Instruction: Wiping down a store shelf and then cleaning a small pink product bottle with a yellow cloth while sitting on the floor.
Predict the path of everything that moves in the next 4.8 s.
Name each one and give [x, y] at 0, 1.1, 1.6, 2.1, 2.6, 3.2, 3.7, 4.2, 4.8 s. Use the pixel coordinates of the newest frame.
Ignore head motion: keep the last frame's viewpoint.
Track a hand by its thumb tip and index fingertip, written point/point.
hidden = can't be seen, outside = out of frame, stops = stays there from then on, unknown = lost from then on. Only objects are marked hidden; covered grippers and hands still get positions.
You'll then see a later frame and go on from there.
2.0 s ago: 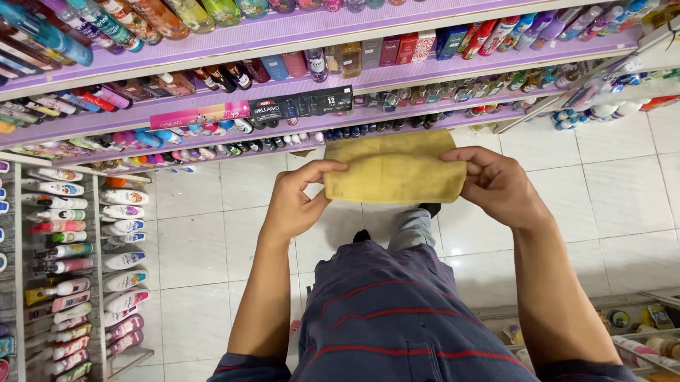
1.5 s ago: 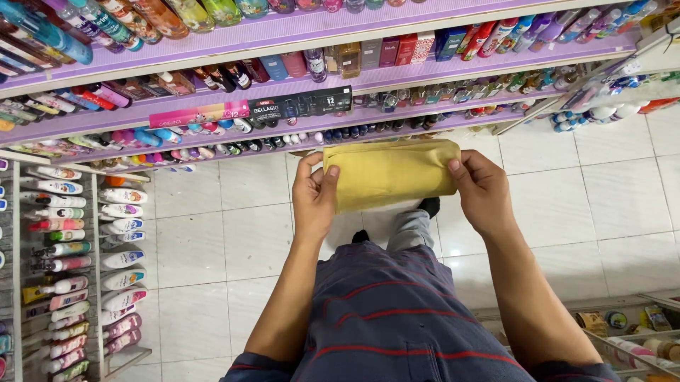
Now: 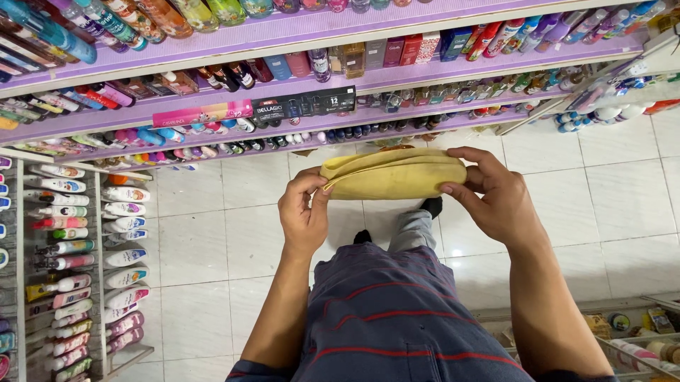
yellow cloth: [393, 175] [391, 178] [394, 185] [398, 195] [400, 192] [396, 197] [399, 197] [396, 210] [413, 178]
left hand: [329, 182]/[327, 182] [324, 188]/[325, 183] [326, 188]/[326, 182] [324, 187]/[324, 183] [326, 188]/[326, 186] [331, 199]/[325, 199] [325, 188]/[313, 190] [353, 194]/[356, 187] [375, 183]/[374, 169]
right hand: [449, 186]/[452, 154] [459, 180]/[459, 173] [461, 182]/[464, 175] [470, 185]/[473, 183] [473, 185]/[478, 186] [467, 201]/[477, 200] [476, 186]/[498, 174] [425, 209]/[424, 201] [427, 183]/[426, 168]

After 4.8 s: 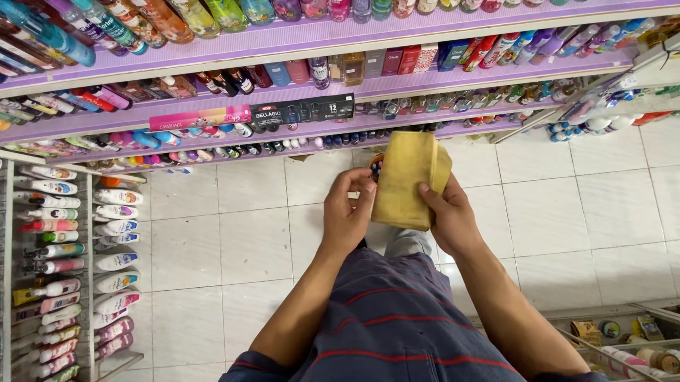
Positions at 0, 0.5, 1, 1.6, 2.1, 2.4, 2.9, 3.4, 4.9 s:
yellow cloth: [409, 180] [406, 186] [409, 183] [391, 199] [396, 246] [392, 235] [417, 230] [411, 213] [414, 147]
left hand: [371, 186]/[370, 172] [405, 213]/[402, 170] [428, 255]/[421, 191] [358, 194]/[355, 182] [392, 230]/[403, 213] [375, 207]/[375, 191] [386, 208]/[385, 184] [401, 201]/[397, 185] [412, 148]/[415, 136]
right hand: [423, 185]/[422, 170] [420, 184]/[406, 173] [422, 185]/[411, 174] [432, 196]/[434, 172] [396, 257]/[390, 228] [405, 250]/[404, 240] [433, 240]/[431, 232] [422, 230]/[418, 225] [410, 149]/[409, 147]

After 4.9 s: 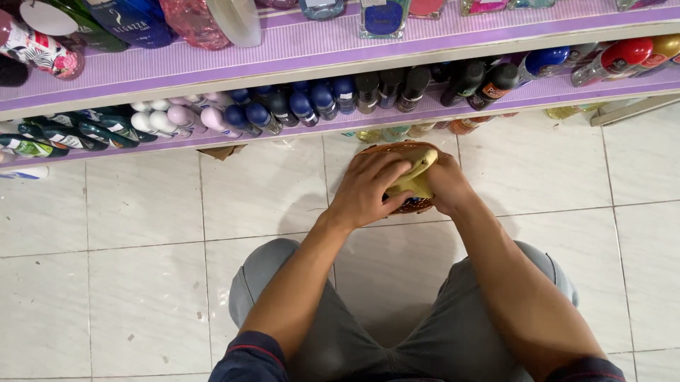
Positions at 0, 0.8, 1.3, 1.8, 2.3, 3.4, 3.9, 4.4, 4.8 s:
yellow cloth: [414, 175] [398, 158] [395, 156] [397, 160] [400, 159] [404, 156] [395, 166] [415, 160] [427, 162]
left hand: [407, 189]/[415, 164] [380, 156]/[366, 155] [380, 160]/[379, 153] [381, 161]/[380, 153] [377, 159]/[377, 143] [391, 161]/[378, 132] [374, 159]/[379, 142] [354, 144]/[359, 141] [362, 168]/[357, 162]
right hand: [407, 170]/[406, 161] [404, 158]/[410, 150] [410, 154]/[427, 129] [410, 164]/[414, 143] [413, 156]/[416, 146] [413, 159]/[425, 127] [374, 198]/[381, 154] [422, 161]/[418, 141] [414, 153]/[425, 145]

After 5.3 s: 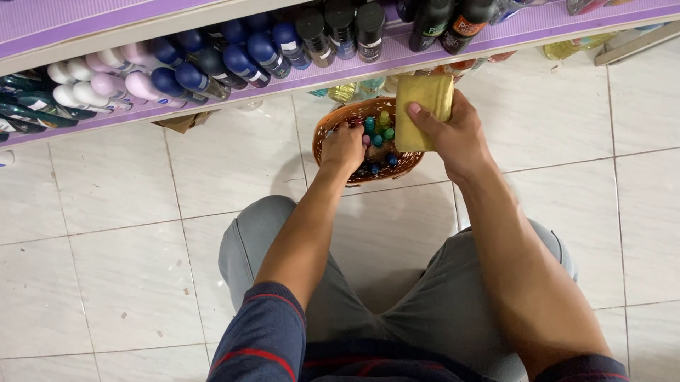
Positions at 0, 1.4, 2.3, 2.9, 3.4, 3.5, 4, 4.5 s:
yellow cloth: [422, 111] [406, 124] [378, 159] [385, 150] [402, 137] [405, 130] [380, 163] [385, 152]
small pink spray bottle: [365, 141] [366, 124] [355, 108] [359, 114] [358, 110] [366, 111] stops
left hand: [363, 144]/[359, 137] [350, 105]/[373, 77] [334, 99]/[350, 78] [347, 108]/[359, 85] [344, 105]/[354, 78] [349, 105]/[363, 77] [343, 108]/[356, 82] [345, 111]/[357, 83]
right hand: [406, 98]/[422, 100] [383, 138]/[400, 103] [378, 156]/[367, 139] [382, 146]/[372, 128] [386, 135]/[390, 113] [392, 127]/[397, 104] [376, 161]/[367, 149] [378, 155]/[371, 136]

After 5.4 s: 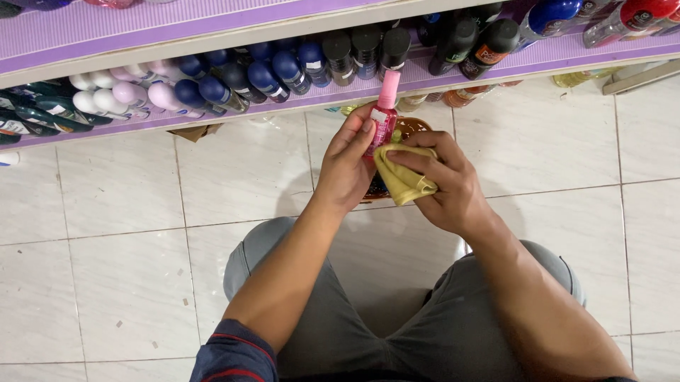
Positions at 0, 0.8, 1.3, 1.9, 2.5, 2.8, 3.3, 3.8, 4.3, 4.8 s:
yellow cloth: [404, 174] [407, 176] [414, 158] [398, 175] [401, 175] [429, 151] [405, 169] [399, 179] [391, 185] [413, 168]
small pink spray bottle: [382, 118] [388, 120] [388, 124] [386, 123] [384, 121] [395, 130] [392, 122] [384, 121] [378, 125] [391, 122]
left hand: [368, 127]/[381, 104] [372, 127]/[392, 111] [372, 123]/[399, 106] [364, 124]/[394, 115] [370, 128]/[390, 108] [386, 136]/[404, 112] [375, 133]/[393, 109] [366, 123]/[387, 107] [358, 124]/[381, 107] [367, 125]/[400, 111]
right hand: [396, 174]/[393, 155] [393, 175]/[392, 157] [407, 154]/[407, 137] [392, 174]/[388, 157] [395, 172]/[389, 157] [422, 142]/[421, 126] [401, 162]/[398, 149] [395, 174]/[389, 159] [387, 181]/[380, 166] [400, 160]/[400, 149]

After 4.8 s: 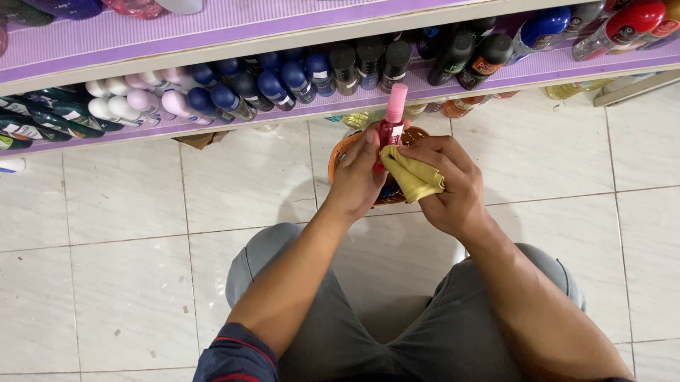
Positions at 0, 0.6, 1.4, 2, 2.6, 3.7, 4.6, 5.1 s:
yellow cloth: [412, 174] [417, 166] [412, 175] [417, 169] [404, 182] [401, 190] [434, 171] [400, 189]
small pink spray bottle: [391, 128] [387, 128] [383, 127] [396, 127] [385, 129] [381, 130] [397, 146] [387, 135]
right hand: [400, 166]/[400, 155] [405, 159]/[409, 144] [399, 167]/[400, 157] [403, 161]/[407, 144] [393, 177]/[396, 161] [389, 188]/[391, 168] [419, 156]/[423, 148] [396, 186]/[388, 176]

